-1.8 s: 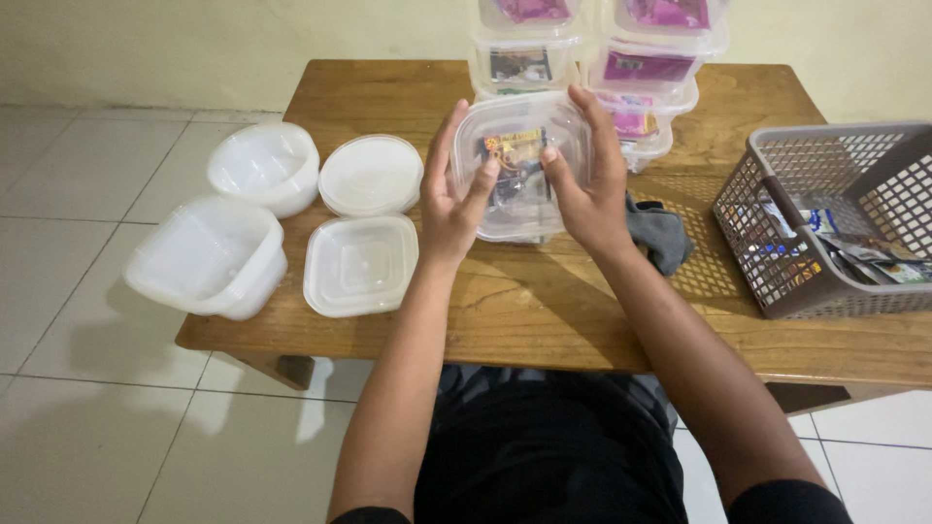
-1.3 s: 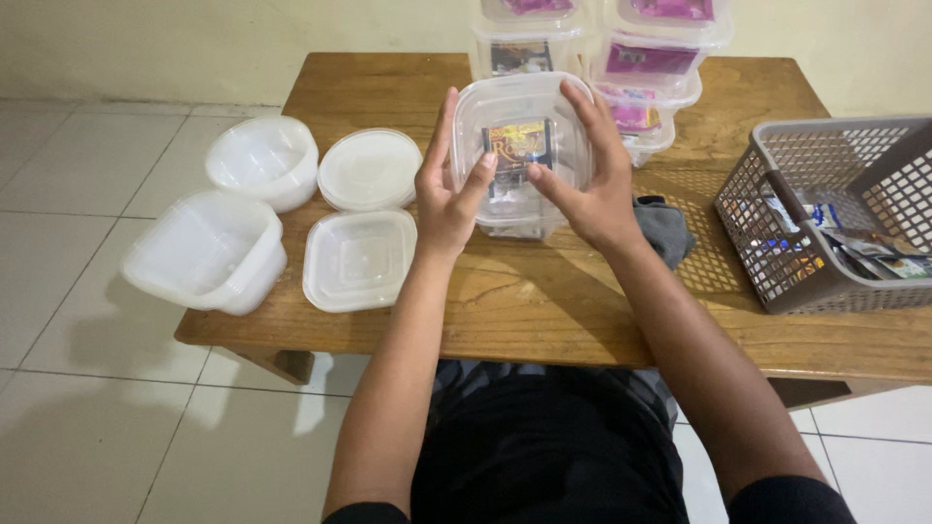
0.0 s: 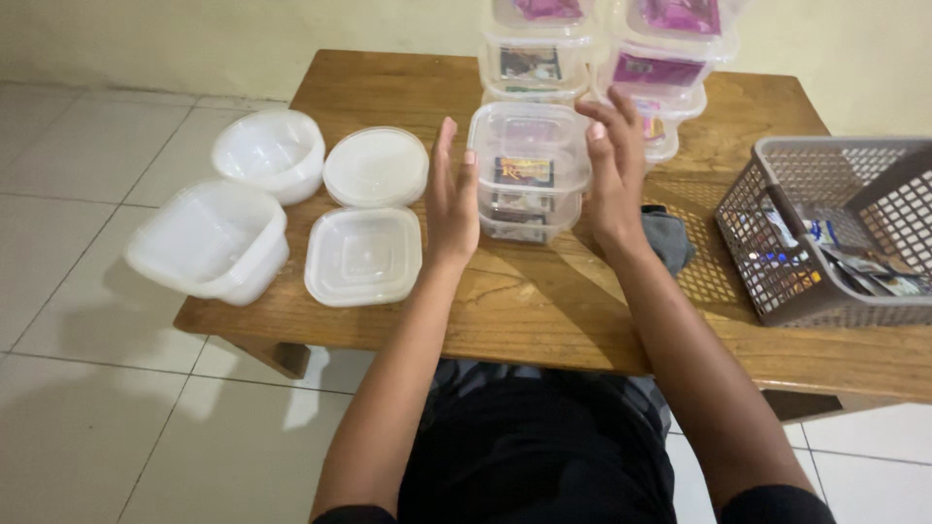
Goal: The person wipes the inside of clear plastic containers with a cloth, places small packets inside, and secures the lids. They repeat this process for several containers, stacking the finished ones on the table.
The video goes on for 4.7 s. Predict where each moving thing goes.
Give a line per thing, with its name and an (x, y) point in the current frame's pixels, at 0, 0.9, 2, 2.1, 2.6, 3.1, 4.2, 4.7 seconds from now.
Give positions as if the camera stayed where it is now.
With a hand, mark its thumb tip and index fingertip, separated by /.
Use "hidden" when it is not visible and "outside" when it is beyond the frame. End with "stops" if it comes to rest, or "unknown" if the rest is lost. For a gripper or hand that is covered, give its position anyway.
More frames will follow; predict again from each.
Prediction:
clear square plastic container: (205, 237) (189, 235) (178, 206) (168, 198) (250, 152) (469, 119) (539, 70) (513, 74)
grey and black cloth: (667, 237) (667, 237) (667, 237) (667, 237) (667, 237) (667, 237) (494, 75) (470, 109)
left hand: (468, 154)/(446, 118) (202, 243)/(109, 219) (192, 229)/(75, 202) (184, 222)/(56, 195) (208, 208)/(153, 147) (400, 153)/(384, 84) (460, 124)/(443, 49) (437, 123)/(429, 47)
right hand: (591, 130)/(579, 110) (282, 223)/(277, 188) (255, 181)/(257, 167) (253, 172)/(254, 157) (346, 139)/(353, 116) (609, 181)/(625, 161) (495, 97)/(503, 38) (489, 144)/(471, 110)

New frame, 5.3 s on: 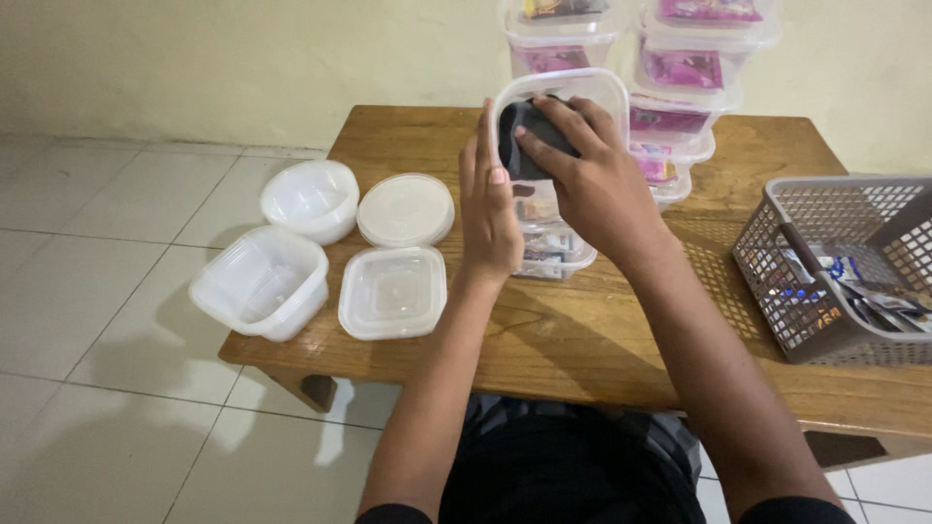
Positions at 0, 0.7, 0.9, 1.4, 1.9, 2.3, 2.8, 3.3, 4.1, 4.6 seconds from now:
lidded clear container with packet: (546, 197) (546, 197) (546, 197) (546, 197) (546, 197) (505, 183) (488, 181) stops
lidded clear container with packet: (550, 245) (550, 245) (550, 245) (550, 245) (550, 245) (501, 230) (486, 229) stops
lidded clear container with packet: (545, 271) (545, 271) (545, 271) (545, 271) (545, 271) (502, 256) (488, 255) stops
clear square plastic container: (561, 128) (598, 132) (684, 158) (712, 226) (667, 243) (625, 233) (622, 237) (613, 241) (624, 238) (623, 239)
grey and black cloth: (533, 138) (571, 161) (645, 182) (682, 233) (640, 242) (599, 235) (609, 222) (619, 224) (628, 267) (724, 217)
left hand: (492, 171)/(488, 104) (538, 189)/(525, 116) (624, 217)/(602, 147) (662, 271)/(646, 206) (629, 267)/(616, 215) (590, 257)/(573, 206) (590, 260)/(573, 206) (595, 262)/(571, 203) (596, 263)/(576, 208) (585, 256)/(576, 211)
right hand: (554, 167)/(518, 129) (571, 190)/(566, 138) (636, 218)/(646, 152) (662, 261)/(681, 204) (629, 266)/(640, 218) (588, 261)/(597, 213) (604, 257)/(600, 214) (624, 255)/(608, 222) (627, 275)/(607, 259) (717, 239)/(728, 205)

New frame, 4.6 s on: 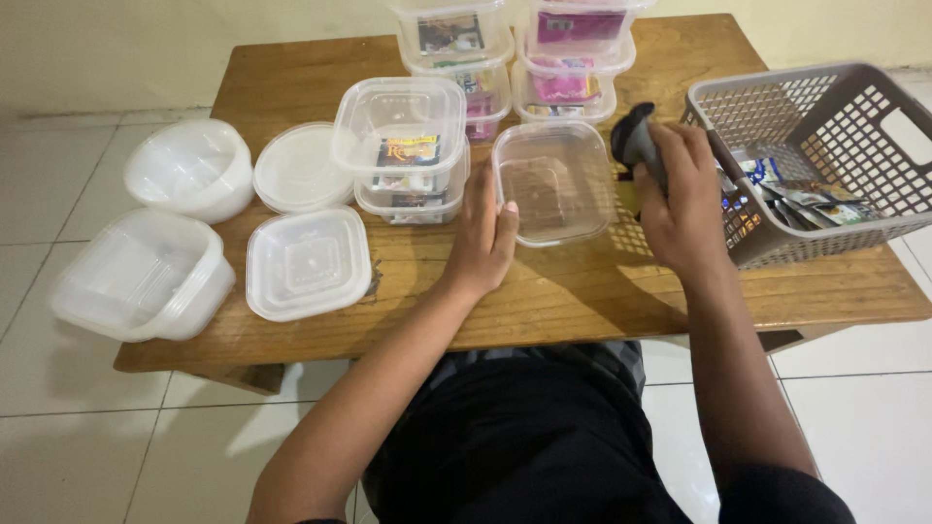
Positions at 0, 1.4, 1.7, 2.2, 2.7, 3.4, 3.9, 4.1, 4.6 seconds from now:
grey and black cloth: (639, 146) (739, 185) (739, 185) (739, 185) (739, 185) (626, 206) (656, 132) (567, 85) (523, 125)
black and yellow packet: hidden hidden hidden hidden (734, 8) (541, 128) (536, 125) (534, 133) (514, 137)
left hand: (511, 206)/(495, 157) (642, 202)/(637, 176) (734, 197)/(733, 167) (725, 190)/(724, 164) (574, 97)/(611, 102) (509, 129)/(526, 111) (510, 140)/(523, 107) (515, 147)/(520, 109) (506, 152)/(505, 110)
right hand: (641, 170)/(649, 131) (800, 142)/(801, 123) (792, 187)/(803, 159) (834, 151)/(839, 163) (794, 5)/(781, 21) (608, 234)/(621, 188) (657, 170)/(662, 113) (573, 122)/(571, 58) (548, 158)/(524, 104)

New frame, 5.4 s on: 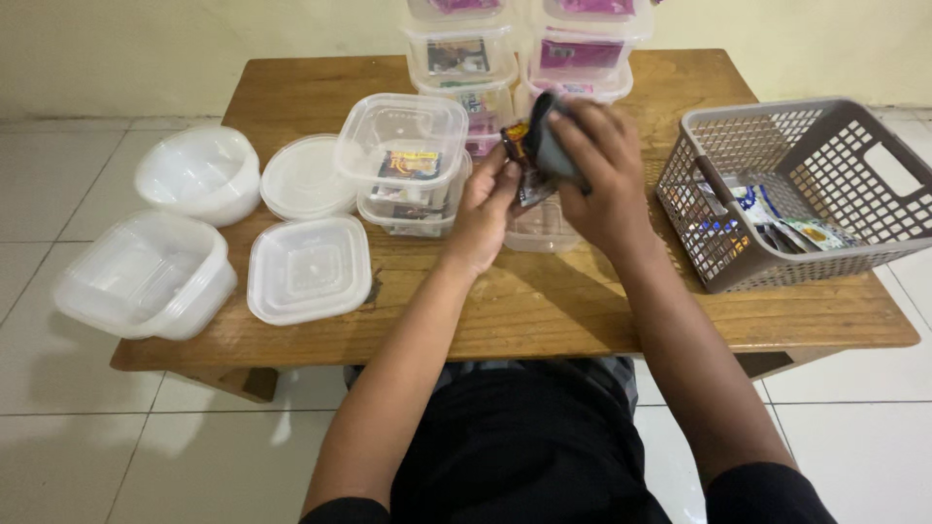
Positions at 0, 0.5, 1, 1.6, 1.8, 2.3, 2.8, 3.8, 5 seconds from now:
clear square plastic container: (539, 221) (539, 221) (539, 221) (539, 221) (539, 221) (539, 221) (539, 221) (541, 192) (538, 199)
grey and black cloth: (555, 141) (574, 139) (541, 139) (530, 178) (545, 192) (623, 209) (633, 246) stops
black and yellow packet: (526, 157) (530, 143) (522, 152) (523, 127) (520, 135) (533, 149) (549, 161) (545, 201) (530, 216)
left hand: (513, 163)/(524, 136) (518, 165)/(525, 137) (513, 171)/(520, 135) (499, 161)/(507, 132) (496, 159)/(507, 136) (506, 156)/(494, 113) (520, 168)/(513, 116) (537, 208)/(528, 196) (293, 291)/(246, 259)
right hand: (566, 169)/(552, 118) (576, 166)/(570, 112) (561, 172)/(547, 118) (550, 202)/(521, 159) (575, 215)/(546, 176) (626, 227)/(630, 201) (573, 166)/(582, 129) (550, 205)/(570, 164) (339, 291)/(358, 251)

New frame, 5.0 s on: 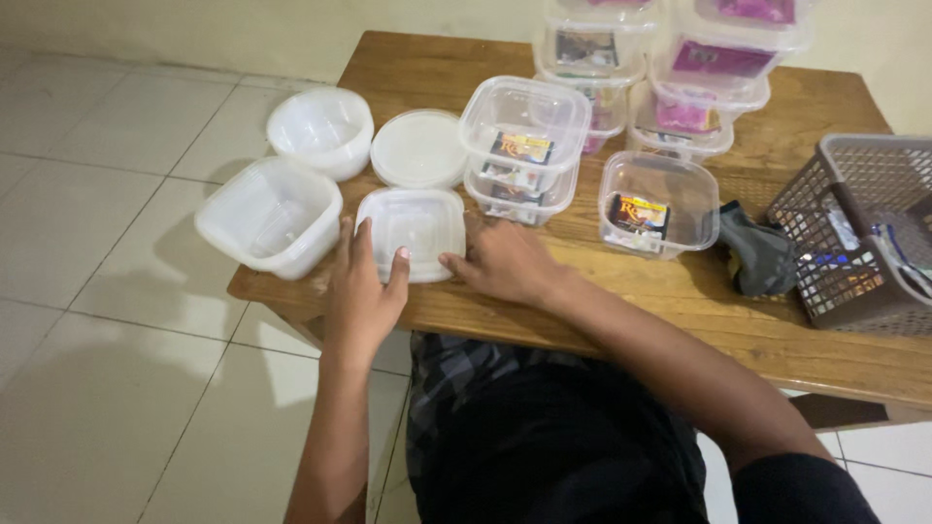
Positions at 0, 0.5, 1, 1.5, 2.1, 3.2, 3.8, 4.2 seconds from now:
black and yellow packet: (636, 221) (636, 221) (636, 221) (636, 221) (636, 221) (657, 207) (661, 209) (665, 205)
clear square plastic lid: (411, 233) (401, 225) (416, 224) (622, 238) (720, 183) (683, 188) stops
left hand: (403, 253)/(365, 217) (391, 245)/(354, 211) (380, 244)/(307, 197) (547, 241)/(562, 208) (633, 208)/(614, 137) (632, 167)/(618, 146) (647, 182)/(630, 144) (666, 193)/(634, 129)
right hand: (444, 261)/(465, 225) (449, 242)/(449, 198) (483, 243)/(477, 213) (714, 229)/(668, 202) (774, 151)/(765, 119) (730, 168)/(733, 129) (730, 176)/(737, 135) (704, 177)/(706, 140)

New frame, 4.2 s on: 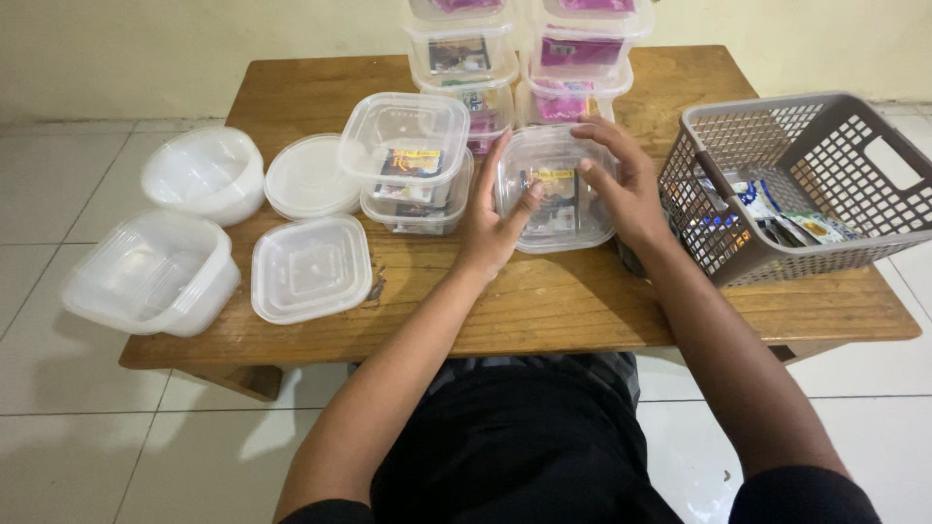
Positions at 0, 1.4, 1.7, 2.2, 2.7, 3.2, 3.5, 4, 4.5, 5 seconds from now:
lidded clear container with packet: (405, 144) (405, 144) (405, 144) (405, 144) (405, 144) (415, 147) (438, 157) (472, 156) (485, 151) (484, 151)
lidded clear container with packet: (415, 196) (415, 196) (415, 196) (415, 196) (415, 196) (425, 194) (443, 203) (471, 194) (483, 194) (483, 195)
lidded clear container with packet: (421, 226) (421, 226) (421, 226) (421, 226) (421, 226) (432, 226) (447, 231) (474, 228) (488, 224) (488, 226)
clear square plastic container: (558, 194) (569, 195) (569, 191) (568, 189) (556, 164) (497, 108) (483, 106) (483, 105) (502, 96) (490, 96)
black and yellow packet: (550, 199) (564, 197) (563, 201) (560, 198) (547, 180) (492, 135) (481, 135) (484, 139) (498, 128) (487, 129)
clear square plastic lid: (558, 188) (569, 189) (569, 185) (568, 183) (558, 155) (498, 93) (482, 94) (483, 94) (503, 85) (491, 85)
left hand: (542, 189)/(508, 131) (573, 213)/(520, 133) (562, 196)/(518, 128) (560, 193)/(509, 125) (429, 195)/(338, 128) (435, 225)/(357, 138) (456, 232)/(373, 148) (471, 209)/(402, 147) (496, 220)/(406, 145) (480, 197)/(415, 141)
right hand: (579, 168)/(575, 134) (617, 144)/(600, 122) (613, 145)/(597, 119) (581, 171)/(601, 108) (603, 153)/(604, 106) (552, 118)/(556, 54) (534, 108)/(533, 52) (555, 110)/(543, 47) (554, 141)/(569, 49) (544, 136)/(558, 49)

